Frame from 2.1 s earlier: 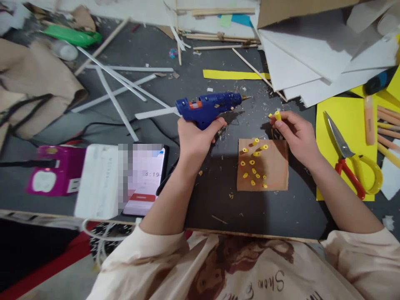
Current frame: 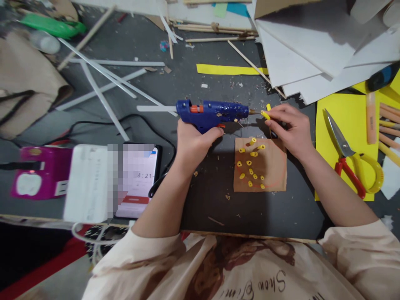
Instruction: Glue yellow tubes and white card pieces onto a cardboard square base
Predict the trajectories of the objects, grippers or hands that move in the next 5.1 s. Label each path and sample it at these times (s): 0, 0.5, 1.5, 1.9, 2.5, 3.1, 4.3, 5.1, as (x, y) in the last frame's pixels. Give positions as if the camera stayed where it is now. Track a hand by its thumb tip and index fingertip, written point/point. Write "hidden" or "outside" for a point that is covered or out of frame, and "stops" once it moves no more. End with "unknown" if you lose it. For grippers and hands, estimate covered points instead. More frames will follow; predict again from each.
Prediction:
yellow paper tube: (266, 115) (270, 111) (271, 137) (268, 138) stops
left hand: (220, 128)/(212, 133) (222, 128)/(216, 131) (218, 123)/(210, 125) (218, 123)/(213, 125) (219, 123)/(212, 125) (219, 123)/(211, 125) (219, 123)/(212, 126) (221, 122)/(215, 125)
right hand: (265, 121)/(258, 115) (269, 115)/(262, 111) (276, 138)/(269, 143) (273, 139)/(265, 141) (269, 134)/(262, 141) (273, 134)/(266, 143) (272, 138)/(267, 147) (272, 120)/(274, 121)

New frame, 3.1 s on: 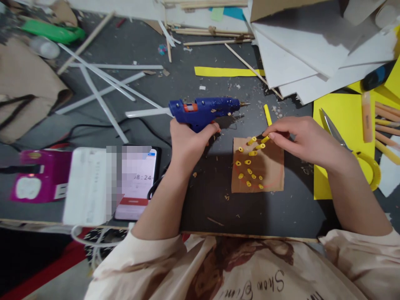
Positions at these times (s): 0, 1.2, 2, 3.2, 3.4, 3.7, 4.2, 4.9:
yellow paper tube: (267, 115) (267, 115) (268, 112) (264, 113) (264, 114) (265, 112) (265, 112) (283, 142)
left hand: (217, 124)/(210, 126) (217, 124)/(210, 127) (219, 123)/(214, 126) (220, 128)/(215, 131) (221, 128)/(213, 133) (219, 129)/(211, 135) (220, 128)/(212, 132) (217, 119)/(211, 122)
right hand: (270, 134)/(264, 143) (270, 138)/(265, 147) (270, 121)/(272, 122) (267, 118)/(258, 114) (267, 118)/(258, 114) (268, 117)/(259, 113) (267, 117)/(258, 114) (290, 144)/(286, 145)

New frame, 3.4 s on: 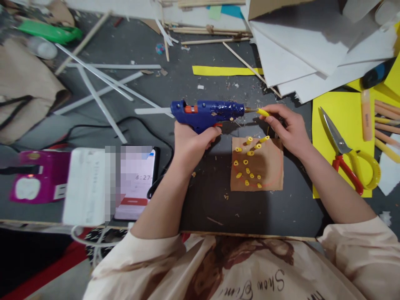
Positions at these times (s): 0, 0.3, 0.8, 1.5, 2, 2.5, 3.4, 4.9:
blue hot glue gun: (205, 113) (205, 114) (206, 113) (198, 106) stops
yellow paper tube: (263, 112) (263, 111) (263, 111) (282, 141) (273, 146) (272, 147) (269, 148) (269, 148)
left hand: (219, 128)/(212, 133) (218, 128)/(209, 134) (219, 128)/(210, 132) (215, 118)/(210, 122) stops
right hand: (266, 117)/(257, 113) (267, 116)/(257, 112) (265, 116)/(257, 113) (288, 143)/(285, 143) (277, 146)/(277, 153) (274, 147)/(270, 150) (274, 145)/(273, 155) (279, 146)/(280, 156)

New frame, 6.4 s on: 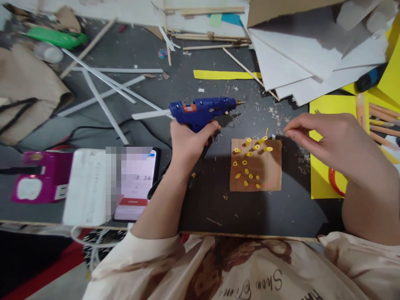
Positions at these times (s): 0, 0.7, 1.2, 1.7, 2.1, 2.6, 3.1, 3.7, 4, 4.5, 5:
yellow paper tube: (268, 149) (275, 145) (294, 137) (273, 113) (270, 115) (271, 114) (279, 147) (274, 150) (272, 150) (269, 151) (268, 151)
left hand: (216, 122)/(212, 125) (217, 121)/(210, 124) (218, 123)/(212, 125) (220, 129)/(214, 131) (219, 130)/(214, 132) (219, 129)/(212, 132) (214, 122)/(211, 126) stops
right hand: (290, 133)/(286, 141) (285, 142)/(280, 148) (303, 132)/(296, 135) (279, 114)/(276, 114) (276, 116)/(274, 116) (277, 114)/(274, 115) (292, 146)/(289, 149) (284, 149)/(284, 156) (283, 150)/(282, 157) (275, 151)/(274, 156) (275, 151)/(275, 158)

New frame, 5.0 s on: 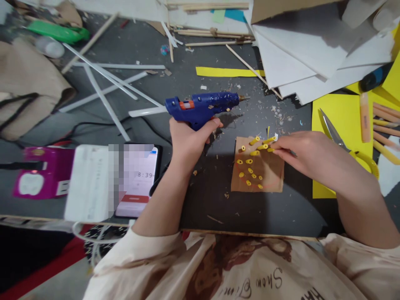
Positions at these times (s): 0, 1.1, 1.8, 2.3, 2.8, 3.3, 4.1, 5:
right hand: (278, 149)/(278, 157) (278, 149)/(280, 156) (290, 137)/(284, 144) (271, 149)/(283, 158) (275, 147)/(287, 158) (276, 147)/(290, 159) (275, 149)/(287, 160) (290, 130)/(287, 139)

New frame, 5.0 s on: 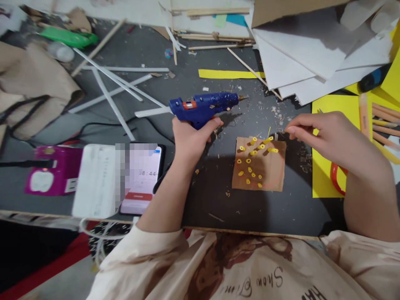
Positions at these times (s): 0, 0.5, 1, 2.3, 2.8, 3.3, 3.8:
blue hot glue gun: (202, 107) (210, 93) (206, 75) stops
cardboard square base with yellow tubes: (259, 164) (259, 164) (259, 164) (258, 149) (259, 148) (259, 145) (262, 132)
white card sheet: hidden hidden hidden (298, 53) (297, 55) (347, 81) (272, 202)
left hand: (218, 118)/(211, 119) (214, 110)/(200, 91) (201, 86)/(198, 72) (240, 174)/(225, 142) (236, 171)/(225, 142) (242, 167)/(233, 138) (213, 163)/(230, 151)
right hand: (289, 129)/(287, 138) (296, 121)/(289, 127) (298, 124)/(289, 130) (287, 151)/(288, 132) (313, 72)/(329, 47) (369, 138)/(378, 109) (317, 231)/(315, 218)

